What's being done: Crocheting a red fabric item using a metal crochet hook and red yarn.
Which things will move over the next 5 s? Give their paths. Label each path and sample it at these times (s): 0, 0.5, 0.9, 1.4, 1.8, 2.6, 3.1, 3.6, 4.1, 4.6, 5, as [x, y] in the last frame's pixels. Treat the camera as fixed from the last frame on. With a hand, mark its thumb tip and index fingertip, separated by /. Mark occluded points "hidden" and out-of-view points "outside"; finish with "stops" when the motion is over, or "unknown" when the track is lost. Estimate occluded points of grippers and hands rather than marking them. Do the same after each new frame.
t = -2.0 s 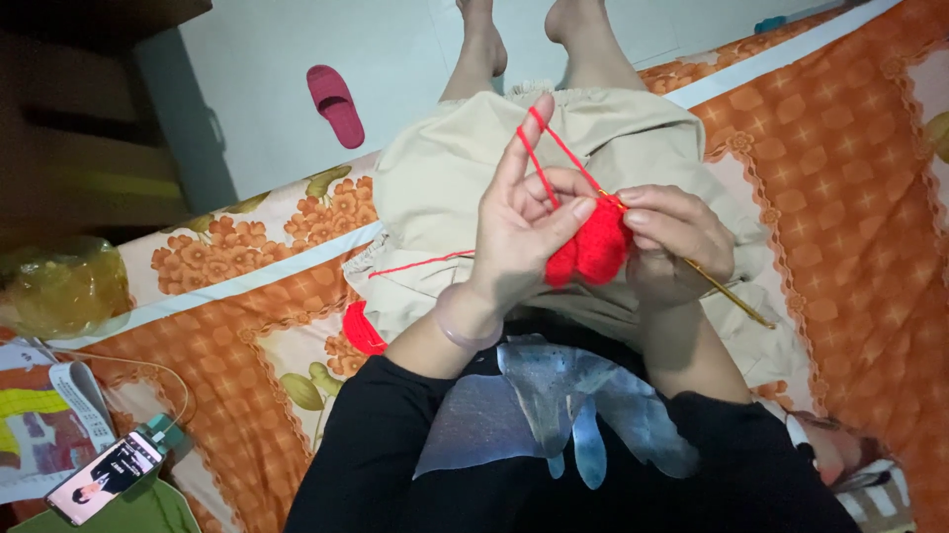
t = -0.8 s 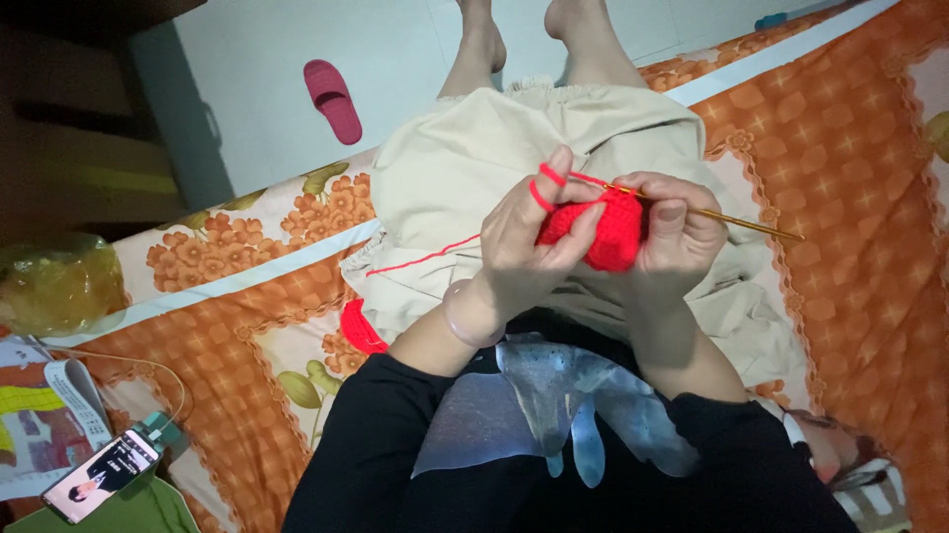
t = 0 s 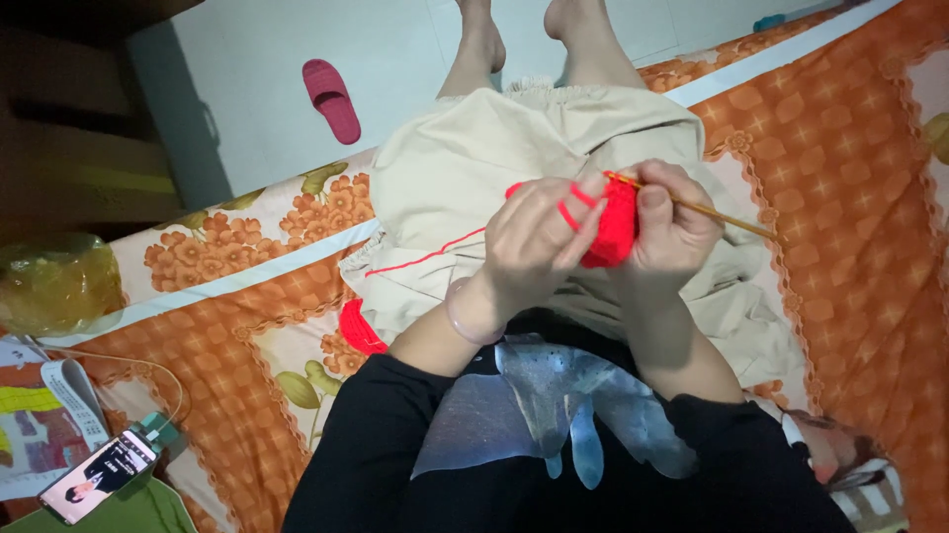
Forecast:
red crocheted piece with yarn: [609, 227] [591, 231] [587, 231] [600, 214] [587, 231] [572, 254] [586, 235] [601, 235] [597, 232] [594, 223] [594, 235]
gold metal crochet hook: [691, 204] [668, 187] [672, 211] [667, 172] [677, 218] [703, 198] [678, 204] [710, 178] [728, 199] [656, 249] [691, 247]
left hand: [598, 203]/[597, 180] [576, 185]/[545, 112] [592, 209]/[539, 113] [584, 198]/[539, 117] [585, 204]/[536, 107] [566, 217]/[579, 129] [586, 204]/[562, 126] [584, 200]/[556, 110] [584, 197]/[556, 110] [589, 193]/[542, 125] [582, 196]/[553, 124]
right hand: [654, 184]/[650, 172] [641, 179]/[626, 158] [627, 198]/[617, 188] [654, 165]/[640, 148] [625, 205]/[613, 190] [655, 201]/[633, 199] [628, 200]/[613, 199] [678, 175]/[651, 185] [649, 191]/[633, 194] [615, 212]/[616, 189] [638, 232]/[625, 206]

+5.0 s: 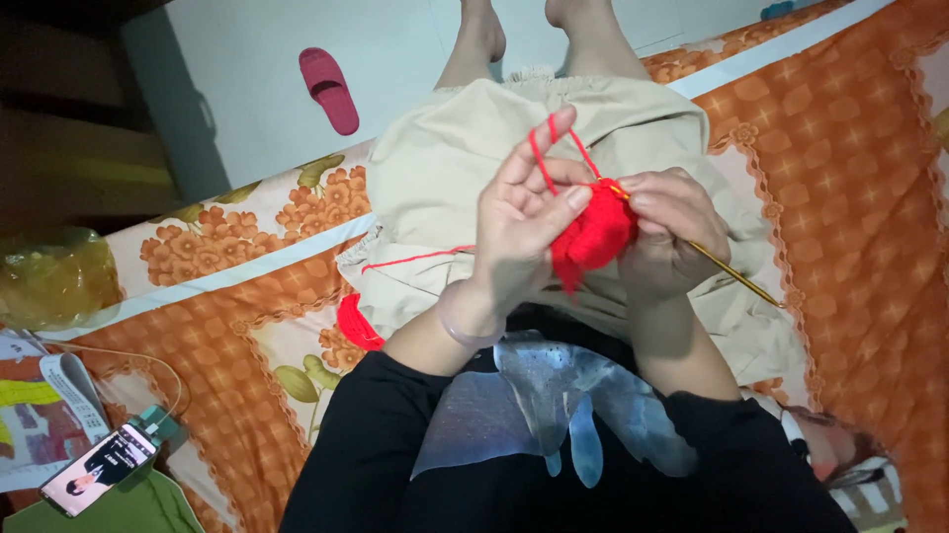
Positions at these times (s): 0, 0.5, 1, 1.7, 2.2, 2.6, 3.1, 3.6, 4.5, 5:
red crocheted piece with yarn: [596, 232] [593, 235] [604, 218] [583, 229] [572, 243] [576, 231] [588, 231] [605, 230] [605, 222] [593, 226]
gold metal crochet hook: [697, 246] [704, 212] [688, 199] [671, 213] [700, 217] [679, 194] [675, 195] [717, 175] [687, 230] [714, 198]
left hand: [584, 192]/[555, 116] [588, 196]/[558, 121] [605, 187]/[603, 166] [592, 199]/[563, 119] [573, 220]/[570, 135] [585, 205]/[576, 137] [593, 202]/[578, 139] [582, 197]/[572, 136] [600, 183]/[584, 131] [581, 184]/[564, 132]
right hand: [642, 230]/[628, 202] [667, 205]/[636, 203] [652, 172]/[642, 155] [623, 204]/[613, 189] [655, 211]/[629, 208] [658, 196]/[627, 201] [646, 190]/[623, 191] [674, 172]/[650, 183] [647, 207]/[637, 171] [671, 194]/[639, 191]

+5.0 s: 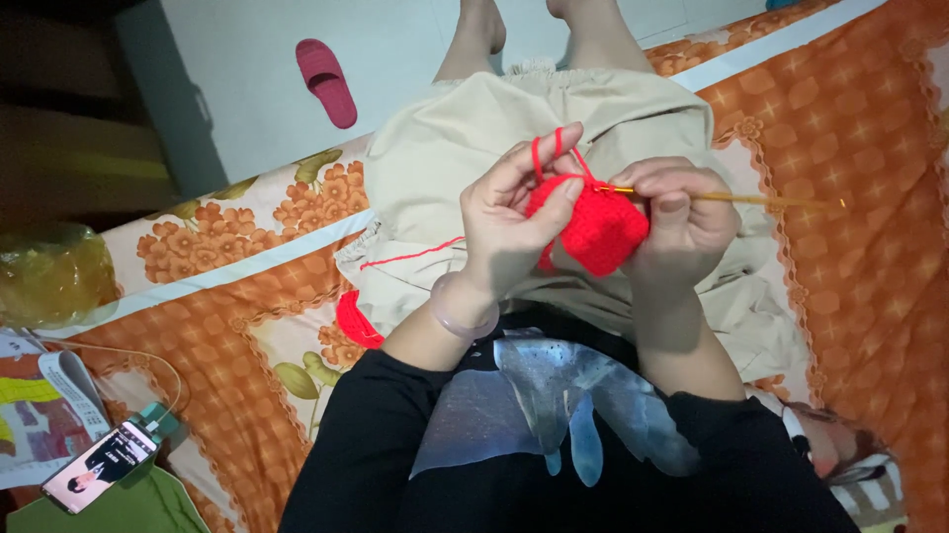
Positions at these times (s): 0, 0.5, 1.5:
red crocheted piece with yarn: [596, 227] [601, 229] [619, 250]
gold metal crochet hook: [721, 197] [697, 199] [680, 163]
left hand: [583, 183]/[566, 129] [595, 189]/[583, 147] [541, 210]/[550, 235]
right hand: [677, 193]/[643, 189] [656, 186]/[632, 183] [672, 178]/[654, 182]

